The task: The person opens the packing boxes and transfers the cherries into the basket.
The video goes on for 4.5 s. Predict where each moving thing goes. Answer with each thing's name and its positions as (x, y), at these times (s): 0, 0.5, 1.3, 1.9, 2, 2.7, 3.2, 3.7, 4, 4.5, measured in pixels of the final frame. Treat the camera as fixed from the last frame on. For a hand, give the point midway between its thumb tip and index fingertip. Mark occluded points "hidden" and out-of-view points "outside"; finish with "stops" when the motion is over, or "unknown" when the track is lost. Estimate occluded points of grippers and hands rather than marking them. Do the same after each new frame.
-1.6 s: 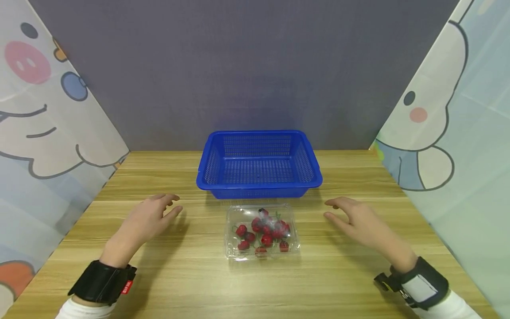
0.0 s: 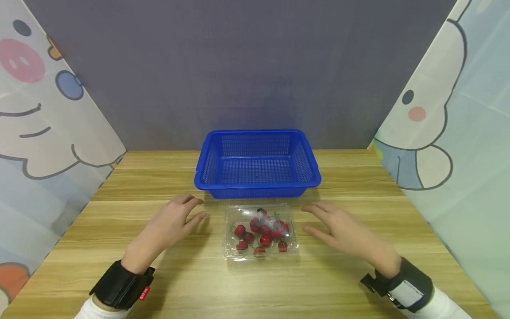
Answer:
left hand: (200, 212) (210, 212) (238, 221) (247, 228) (248, 229) (259, 244) (258, 245) (258, 244) stops
right hand: (304, 223) (295, 226) (282, 238) (280, 240) (280, 241) (279, 242) (279, 240) (284, 234) stops

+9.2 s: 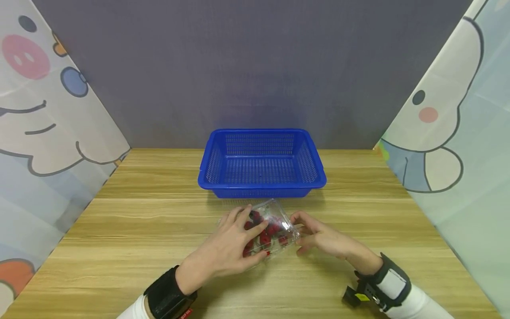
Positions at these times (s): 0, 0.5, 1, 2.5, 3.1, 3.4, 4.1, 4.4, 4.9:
clear plastic clamshell box: (263, 233) (263, 233) (263, 234) (260, 240) (258, 242) stops
left hand: (267, 243) (267, 244) (268, 242) (266, 235) (262, 231) (261, 230) (253, 224) (250, 221) (243, 214)
right hand: (293, 238) (294, 241) (294, 242) (291, 230) (286, 231) (287, 230) (287, 229) stops

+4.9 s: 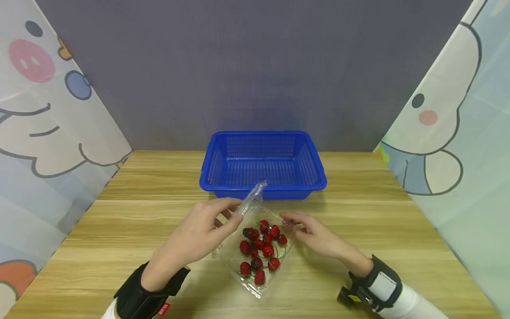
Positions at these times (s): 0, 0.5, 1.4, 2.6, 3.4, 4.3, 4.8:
small bunch of red and dark cherries: (261, 231) (264, 234) (267, 236) (272, 237) (272, 237) (270, 235) (268, 233)
left hand: (244, 215) (237, 208) (221, 213) (198, 234) (193, 247) (193, 247) (197, 247)

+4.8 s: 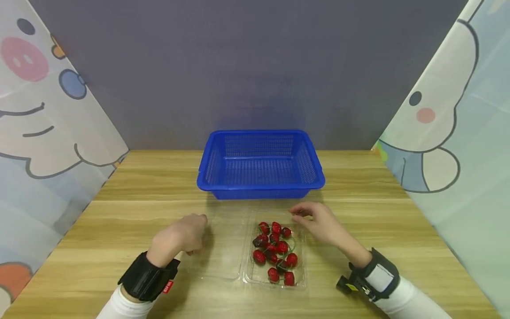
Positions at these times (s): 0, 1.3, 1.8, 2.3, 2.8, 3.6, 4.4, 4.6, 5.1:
left hand: (195, 247) (205, 240) (220, 237) (229, 231) (233, 235) stops
right hand: (292, 219) (289, 211) (282, 221) (271, 240) (263, 247) (254, 251) (258, 258) (258, 259) (258, 248)

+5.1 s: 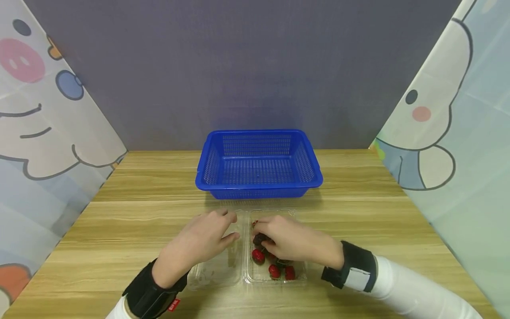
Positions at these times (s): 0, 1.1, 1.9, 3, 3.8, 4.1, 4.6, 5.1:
small bunch of red and dark cherries: (260, 235) (262, 225) (263, 222) (266, 207) (272, 192) (273, 186) (277, 176) (280, 169)
left hand: (233, 237) (235, 238) (249, 228) (247, 234) (259, 238) (261, 248) (262, 259) (266, 263)
right hand: (257, 246) (261, 224) (262, 221) (271, 204) (276, 190) (277, 183) (282, 173) (288, 168)

